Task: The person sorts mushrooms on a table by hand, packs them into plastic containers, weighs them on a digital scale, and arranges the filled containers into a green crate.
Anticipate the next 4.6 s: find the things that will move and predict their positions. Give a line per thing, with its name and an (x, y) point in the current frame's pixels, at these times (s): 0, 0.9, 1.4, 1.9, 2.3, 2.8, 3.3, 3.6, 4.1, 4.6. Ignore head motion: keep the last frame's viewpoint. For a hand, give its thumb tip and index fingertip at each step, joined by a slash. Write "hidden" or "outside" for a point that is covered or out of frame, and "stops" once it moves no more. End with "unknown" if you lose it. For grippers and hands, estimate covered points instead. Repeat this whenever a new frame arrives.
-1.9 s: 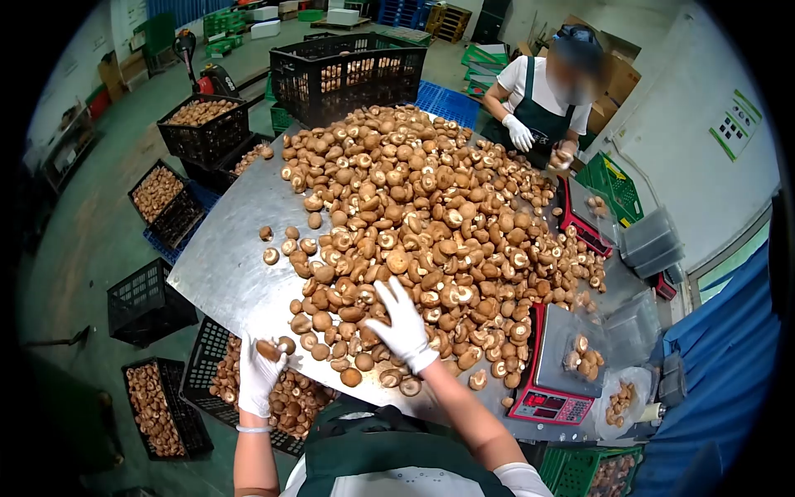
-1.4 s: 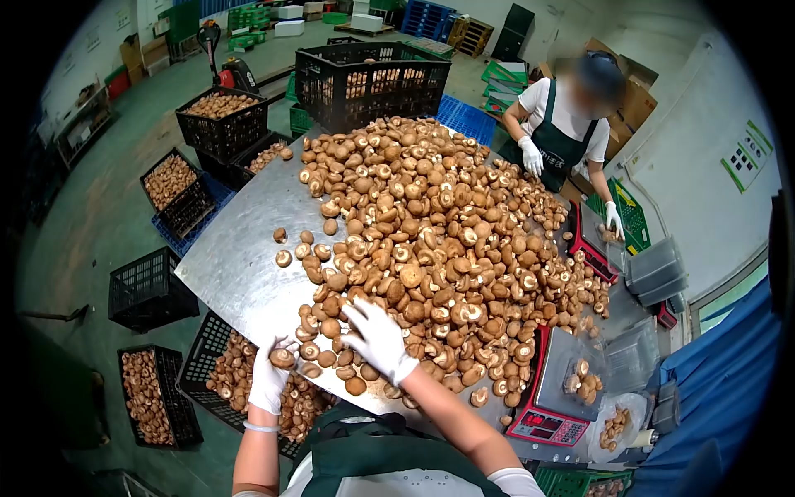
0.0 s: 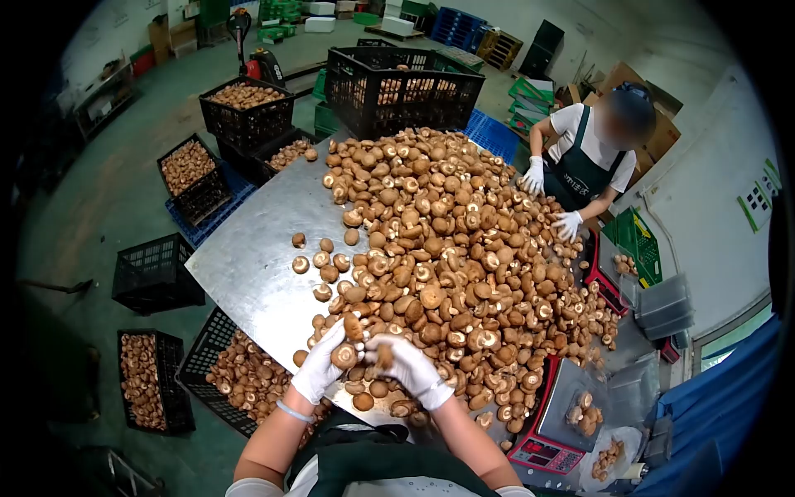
handful of brown mushrooms: (384, 357) (380, 363) (378, 367) (380, 323) (406, 351) (405, 367) (584, 394) hidden hidden hidden
left hand: (341, 324)/(355, 316) (321, 393)/(312, 370) (350, 299)/(344, 281) (366, 307)/(370, 311) (377, 278)/(369, 253) (297, 312)/(319, 306) (247, 312)/(269, 303) (264, 319)/(283, 310) (388, 357)/(393, 347) (366, 351)/(377, 339)
right hand: (394, 345)/(377, 337) (358, 393)/(354, 366) (386, 352)/(369, 347) (369, 333)/(383, 296) (417, 327)/(389, 326) (418, 352)/(395, 344) (594, 383)/(600, 374) (584, 407)/(603, 395) (462, 334)/(480, 308) (409, 316)/(425, 284)

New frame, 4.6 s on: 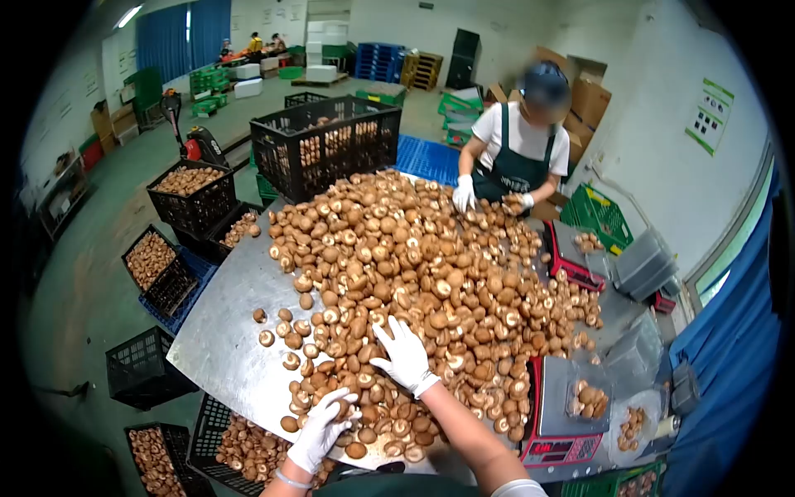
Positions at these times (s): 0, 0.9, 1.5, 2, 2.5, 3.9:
left hand: (335, 405)/(345, 392) (277, 389)/(270, 378) (270, 390)/(270, 383) (273, 391)/(273, 383) (292, 397)/(291, 386) (273, 388)/(304, 384)
right hand: (370, 364)/(377, 331) (364, 381)/(370, 365) (366, 375)/(370, 362) (393, 386)/(382, 375) (375, 429)/(371, 406) (395, 418)/(379, 414)

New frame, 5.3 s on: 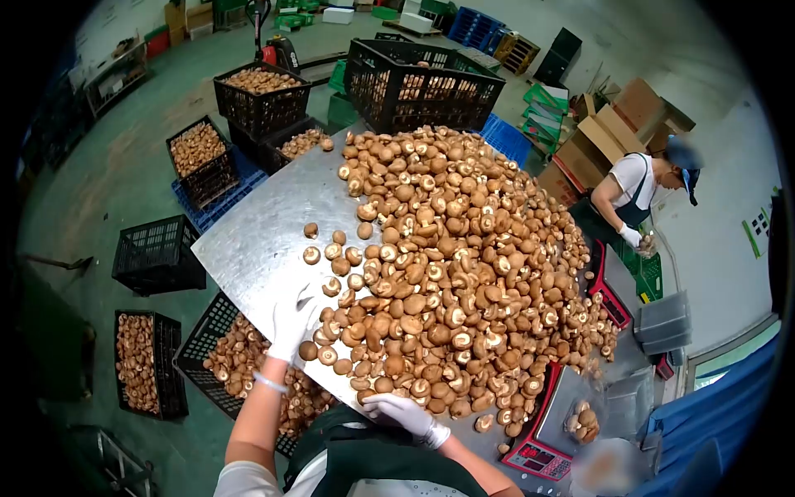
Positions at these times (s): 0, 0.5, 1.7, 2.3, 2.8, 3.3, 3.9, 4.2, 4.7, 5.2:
brown mushroom: hidden hidden (467, 224) (498, 317) (517, 393) (613, 462) hidden hidden hidden hidden
brown mushroom: hidden hidden hidden hidden hidden (585, 383) (590, 433) (590, 433) (580, 431) hidden
left hand: (315, 300)/(310, 284) (357, 258)/(355, 245) (373, 244)/(380, 244) (404, 199)/(413, 184) (442, 264)/(443, 249) (584, 392)/(590, 374) (584, 401)/(586, 392) (556, 411)/(557, 403) (567, 428)/(563, 416) (561, 423)/(560, 417)
right hand: (378, 405)/(364, 402) (388, 376)/(375, 371) (474, 220)/(464, 213) (473, 243)/(473, 242) (511, 389)/(513, 376) (608, 454)/(612, 449) (623, 440)/(625, 432) (616, 421)/(621, 413) (620, 400)/(617, 392) (585, 441)/(578, 443)

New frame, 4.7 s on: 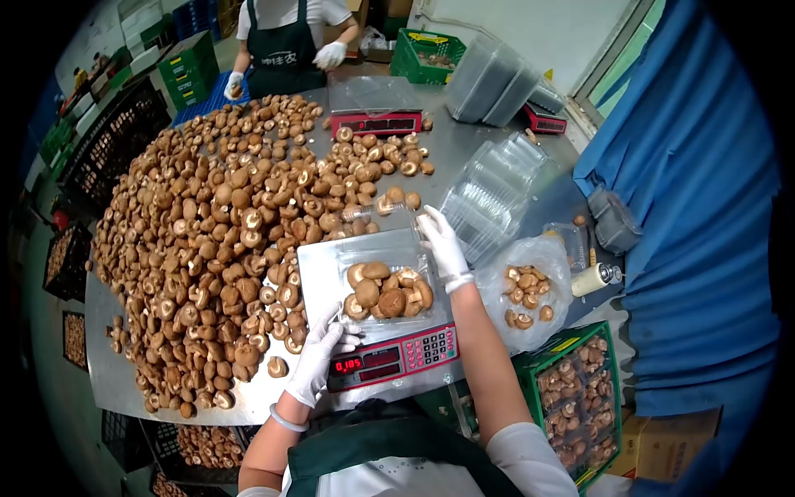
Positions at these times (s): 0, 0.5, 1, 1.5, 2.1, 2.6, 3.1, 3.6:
clear plastic clamshell of mushrooms: (388, 292) (381, 284) (588, 365) (567, 480) (562, 475) (562, 475) outside outside
green crate of packed mushroom containers: (571, 404) (571, 404) (571, 404) (571, 404) (571, 404) (579, 429) outside outside
left hand: (339, 324)/(338, 306) (335, 320)/(336, 310) (444, 356)/(451, 330) (469, 376)/(479, 367) (545, 369)/(553, 355) (603, 360)/(603, 345) (634, 466)/(633, 455) outside
right hand: (421, 220)/(423, 210) (420, 306)/(415, 312) (611, 391)/(610, 387) (579, 483)/(587, 485) (574, 474)/(589, 472) (593, 474)/(587, 473) outside outside

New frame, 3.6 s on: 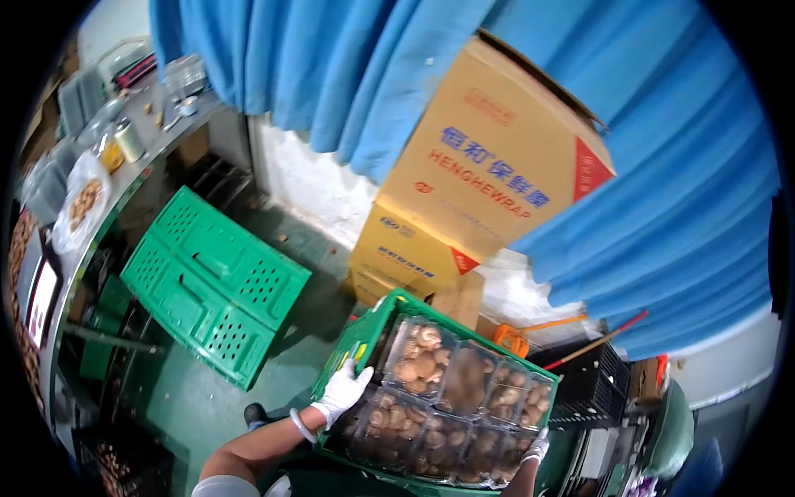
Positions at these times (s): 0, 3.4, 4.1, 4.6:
empty green folding crate: (214, 286) (167, 248) (149, 243) (164, 247)
left hand: (369, 369)/(355, 362) (110, 290)/(115, 290) (101, 266)/(94, 257) (100, 257)/(93, 246)
right hand: (547, 426)/(535, 430) (226, 205)/(238, 196) (158, 304)/(171, 302) (180, 269)/(193, 284)

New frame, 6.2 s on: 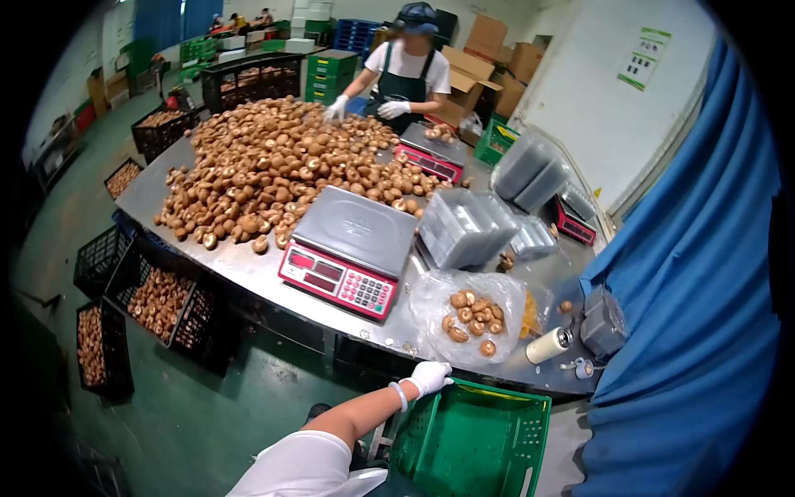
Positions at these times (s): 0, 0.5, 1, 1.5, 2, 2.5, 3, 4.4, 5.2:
empty green folding crate: hidden (461, 411) (426, 439) (412, 380) stops
empty clear plastic clamshell: hidden hidden hidden hidden (454, 237) (366, 221) (347, 218) stops

